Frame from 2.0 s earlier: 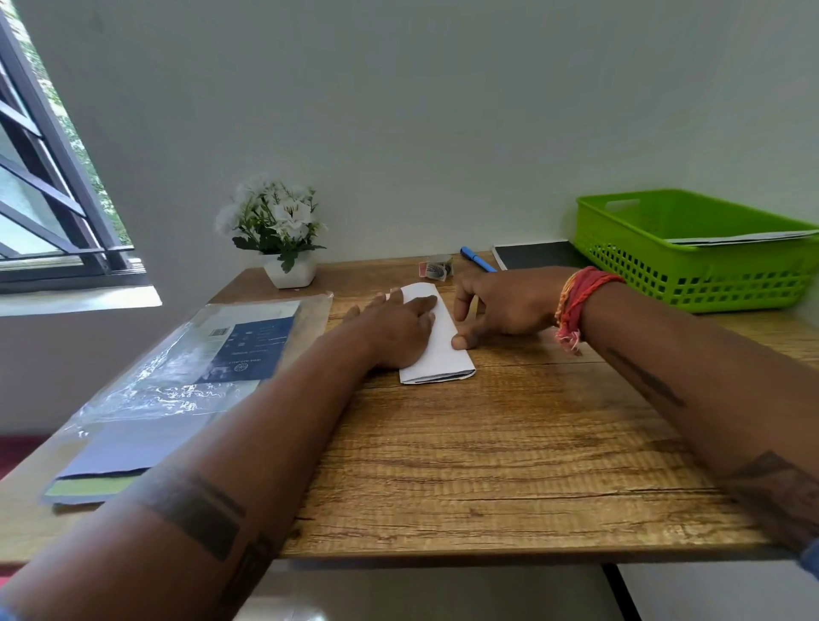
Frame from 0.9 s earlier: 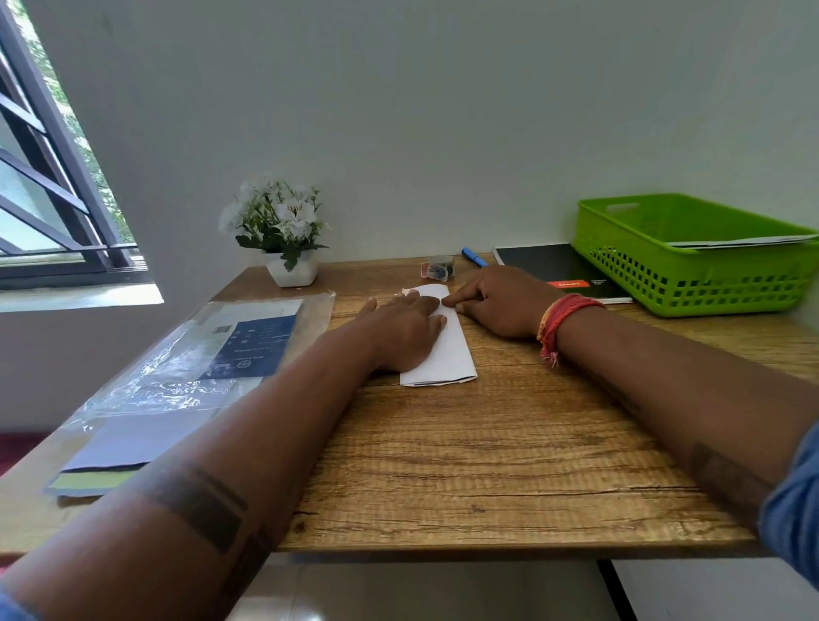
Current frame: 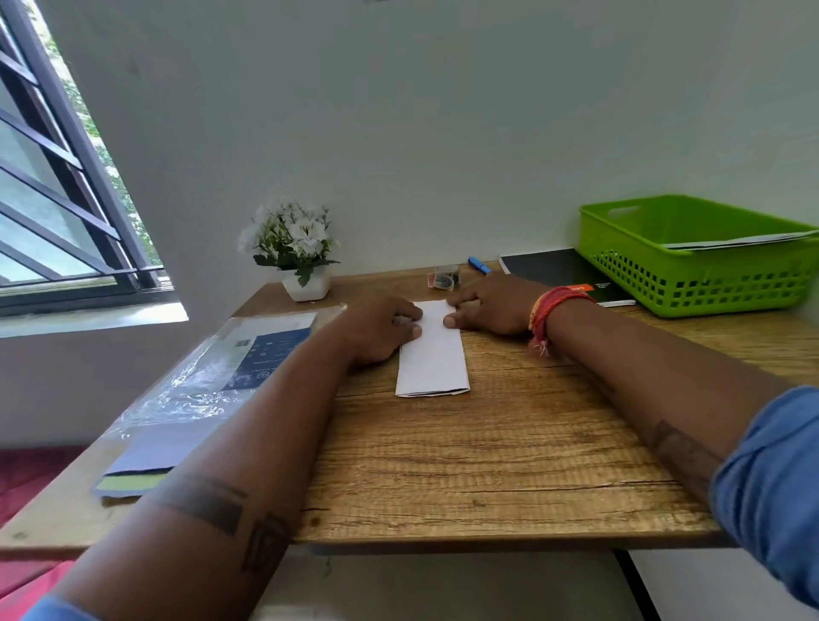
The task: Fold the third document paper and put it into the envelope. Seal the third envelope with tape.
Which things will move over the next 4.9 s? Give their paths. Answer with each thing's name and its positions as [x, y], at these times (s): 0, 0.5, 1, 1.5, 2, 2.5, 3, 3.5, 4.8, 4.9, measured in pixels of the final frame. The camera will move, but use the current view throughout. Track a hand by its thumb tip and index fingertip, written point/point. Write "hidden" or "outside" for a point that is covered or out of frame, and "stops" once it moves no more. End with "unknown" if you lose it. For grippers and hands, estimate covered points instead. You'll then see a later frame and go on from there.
white envelope: [166, 442] [166, 442] [166, 442] [166, 442] [203, 414] [199, 416] [158, 412] [33, 294] [364, 354] [366, 353]
left hand: [416, 328]/[422, 312] [425, 373]/[420, 315] [430, 369]/[419, 313] [264, 342]/[285, 332] [98, 472]/[143, 403] [90, 471]/[131, 418] outside/[8, 411] outside [407, 329]/[428, 313] [410, 324]/[430, 311]
right hand: [442, 316]/[446, 298] [444, 318]/[445, 303] [435, 358]/[424, 327] [328, 383]/[327, 371] [166, 482]/[172, 457] [101, 539]/[175, 490] [57, 534]/[91, 539] outside [446, 293]/[438, 290] [429, 300]/[426, 302]

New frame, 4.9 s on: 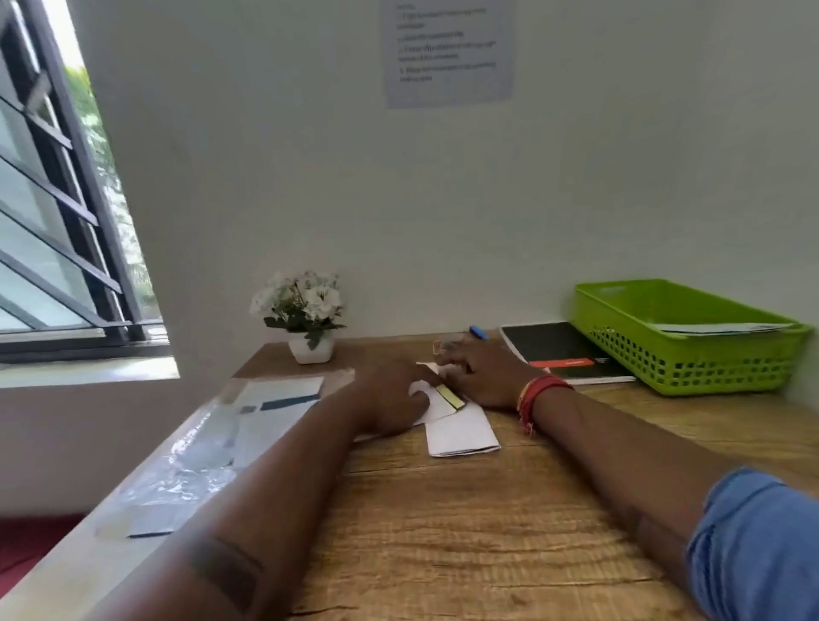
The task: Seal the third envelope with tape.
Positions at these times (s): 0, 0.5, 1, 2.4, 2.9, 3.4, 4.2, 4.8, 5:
folded white paper: [461, 423] [457, 403] [467, 381] [480, 338] [489, 336] [463, 364] [457, 359] hidden hidden
white envelope: [371, 420] [341, 417] [339, 417] [319, 422] [319, 420] [317, 422] [315, 420] [319, 418] [323, 416]
left hand: [423, 393]/[441, 380] [458, 409]/[443, 378] [460, 405]/[444, 379] [461, 405]/[437, 372] [461, 403]/[439, 371] [461, 402]/[438, 372] [460, 398]/[437, 368] [463, 396]/[443, 367] [465, 396]/[444, 363]
right hand: [441, 370]/[436, 371] [463, 356]/[453, 345] [467, 361]/[460, 363] [472, 344]/[464, 338] [452, 361]/[453, 353] [449, 349]/[444, 362] [455, 355]/[457, 355] [454, 367]/[446, 375] [466, 365]/[451, 367]

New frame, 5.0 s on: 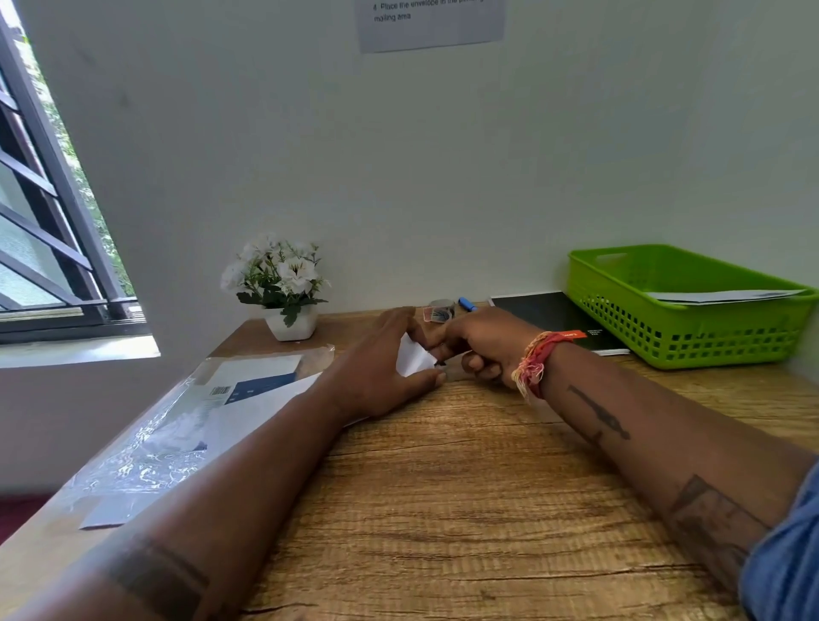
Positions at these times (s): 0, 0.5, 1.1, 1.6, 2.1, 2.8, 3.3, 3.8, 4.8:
white envelope: [297, 396] [305, 395] [315, 402] [316, 405] [320, 408] [319, 405] [316, 405] [362, 297] [393, 384]
left hand: [445, 374]/[424, 339] [457, 381]/[435, 326] [412, 358]/[416, 346] [398, 354]/[417, 363] [418, 349]/[402, 348] [416, 348]/[401, 350] [418, 349]/[403, 356] [454, 244]/[449, 273] [322, 377]/[324, 353]
right hand: [449, 340]/[433, 341] [448, 338]/[444, 346] [424, 347]/[439, 368] [420, 367]/[436, 366] [439, 382]/[445, 373] [431, 377]/[449, 370] [434, 375]/[443, 366] [461, 261]/[461, 272] [407, 392]/[392, 372]

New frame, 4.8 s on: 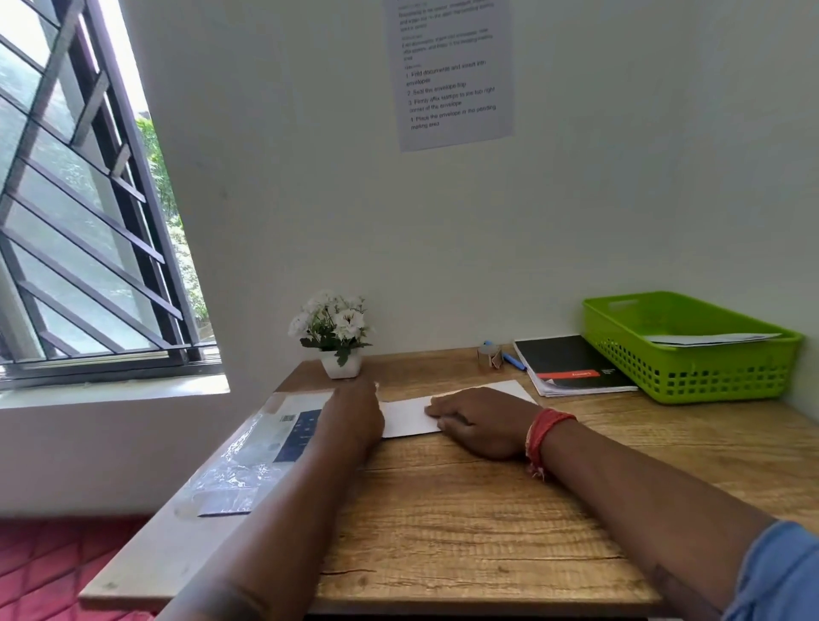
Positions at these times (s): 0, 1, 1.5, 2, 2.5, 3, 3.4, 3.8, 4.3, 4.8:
white envelope: [429, 412] [449, 409] stops
small tape roll: [489, 356] [489, 356] [489, 356] [464, 341] [466, 339] [462, 330] [464, 335] [469, 340] [477, 364] [477, 361]
small piece of tape: hidden hidden hidden hidden hidden hidden hidden [478, 329] [494, 346] [500, 370]
left hand: [370, 408]/[371, 388] [440, 420]/[431, 394] [479, 364]/[481, 372] [480, 355]/[479, 342] [472, 351]/[469, 335] [469, 340]/[457, 325] [465, 343]/[464, 338] [470, 348]/[468, 347] [469, 363]/[478, 364] [475, 355]/[481, 355]
right hand: [440, 420]/[427, 404] [483, 405]/[493, 383] [524, 351]/[508, 325] [489, 358]/[481, 357] [480, 359]/[470, 347] [481, 346]/[463, 324] [472, 340]/[467, 327] [485, 325]/[481, 328] [497, 346]/[495, 344] [508, 369]/[503, 367]

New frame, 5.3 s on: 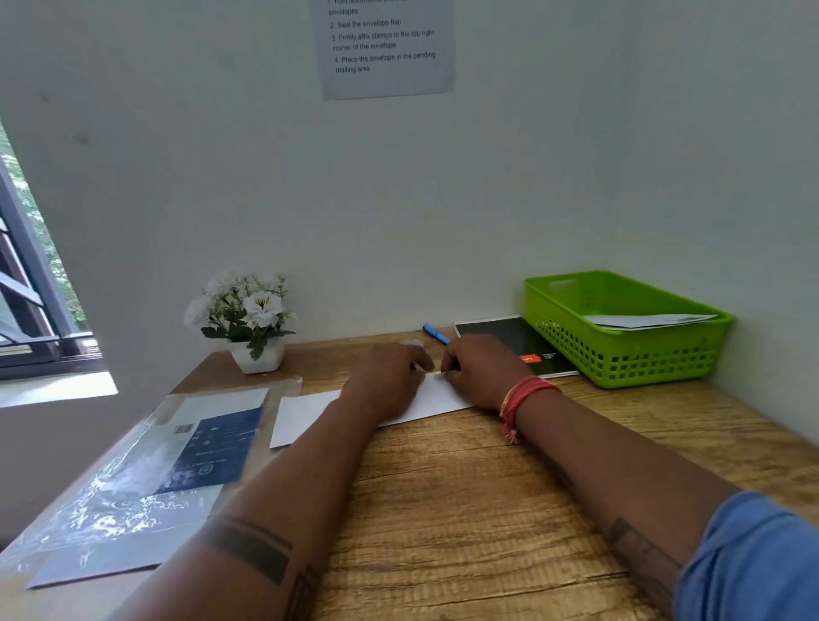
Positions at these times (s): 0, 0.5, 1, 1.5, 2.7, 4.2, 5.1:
white envelope: [381, 406] [381, 406] [381, 406] [381, 406] [374, 408] [639, 238] [668, 323]
small piece of tape: [436, 371] [440, 381] [445, 382] [444, 380] [439, 379] [691, 251] hidden
left hand: [419, 366]/[432, 363] [417, 367]/[439, 372] [417, 372]/[439, 371] [412, 370]/[438, 369] [416, 367]/[407, 365] [569, 273]/[585, 268] [589, 327]/[606, 331]
right hand: [449, 369]/[441, 369] [454, 375]/[439, 376] [464, 372]/[439, 376] [469, 365]/[443, 364] [473, 361]/[456, 347] [673, 273]/[660, 269] [647, 314]/[654, 332]

